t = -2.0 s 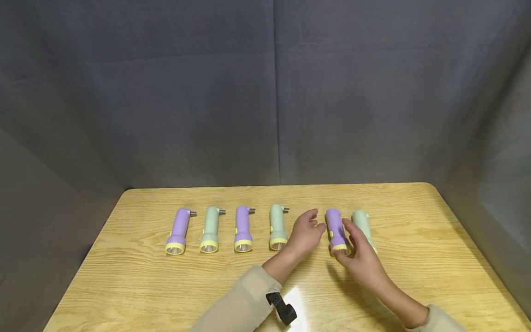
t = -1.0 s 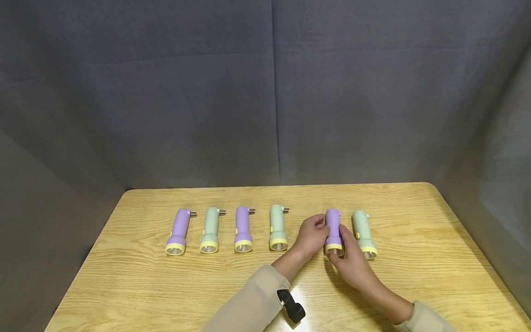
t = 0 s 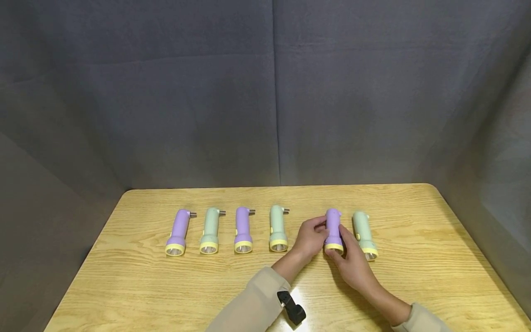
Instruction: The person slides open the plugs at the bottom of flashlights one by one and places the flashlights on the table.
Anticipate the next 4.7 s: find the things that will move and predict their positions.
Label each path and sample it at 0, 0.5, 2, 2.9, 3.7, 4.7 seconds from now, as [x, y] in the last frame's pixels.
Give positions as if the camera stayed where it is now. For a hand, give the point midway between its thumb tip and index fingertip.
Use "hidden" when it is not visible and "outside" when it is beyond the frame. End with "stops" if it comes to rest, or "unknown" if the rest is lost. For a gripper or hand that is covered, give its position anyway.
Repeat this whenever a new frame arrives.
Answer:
purple flashlight: [334, 231] [333, 231] [327, 229] [319, 231] [317, 234] [317, 237]
left hand: [326, 220] [326, 221] [319, 213] [312, 213] [310, 217] [312, 222]
right hand: [331, 232] [331, 232] [326, 234] [324, 229] [322, 222] [320, 225]

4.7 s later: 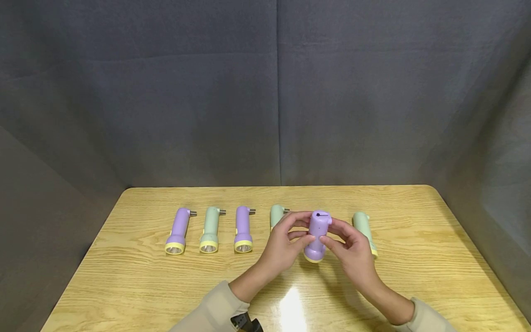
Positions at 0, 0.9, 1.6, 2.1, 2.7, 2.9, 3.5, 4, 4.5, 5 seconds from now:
right hand: [320, 225] [317, 231] [316, 231] [315, 233] [314, 235] [314, 236] [313, 235] [313, 235] [316, 229] [316, 227]

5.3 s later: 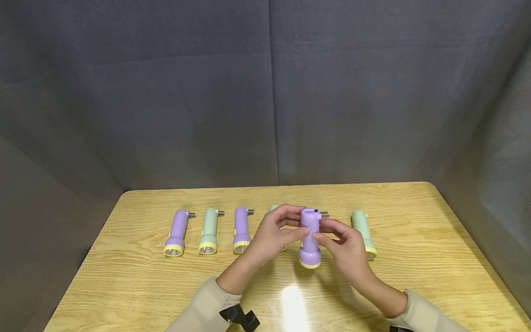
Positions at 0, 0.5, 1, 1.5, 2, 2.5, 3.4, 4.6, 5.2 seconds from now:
purple flashlight: [310, 238] [309, 238] [305, 235] [306, 231] [309, 227] [313, 224] stops
left hand: [305, 217] [305, 215] [303, 208] [302, 205] [305, 207] [308, 208] [308, 215] [307, 215] [311, 213]
right hand: [313, 226] [313, 224] [312, 232] [311, 241] [315, 234] stops

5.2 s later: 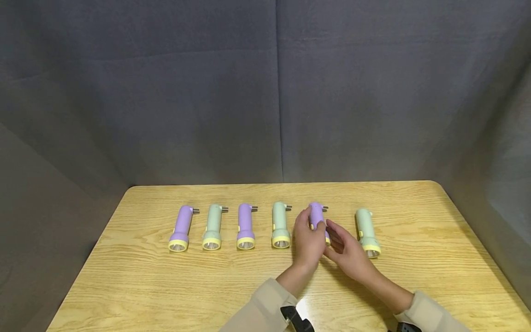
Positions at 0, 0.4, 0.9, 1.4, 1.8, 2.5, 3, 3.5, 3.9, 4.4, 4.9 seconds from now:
green flashlight: [367, 231] [367, 231] [367, 231] [367, 231] [366, 232] [367, 232] [367, 232] [372, 230] [371, 228] [354, 227] [336, 228]
left hand: [315, 211] [327, 205] [339, 201] [350, 206] [358, 215] [362, 222] [361, 223] [368, 219] [366, 216] [350, 214] [333, 214]
right hand: [322, 230] [335, 233] [362, 229] [370, 231] [368, 232] [363, 232] [363, 232] [367, 230] [366, 229] [349, 229] [332, 231]

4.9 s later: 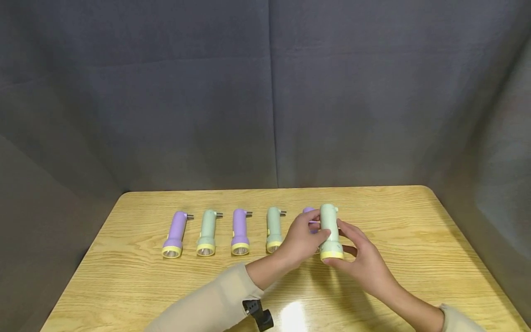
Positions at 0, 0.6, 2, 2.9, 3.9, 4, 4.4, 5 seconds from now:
green flashlight: [329, 232] [308, 235] [296, 239] stops
left hand: [326, 218] [306, 220] [291, 224] [296, 226] [292, 220] stops
right hand: [326, 235] [307, 237] [303, 225] [302, 225] [301, 227] [301, 228] [301, 231] [299, 234]

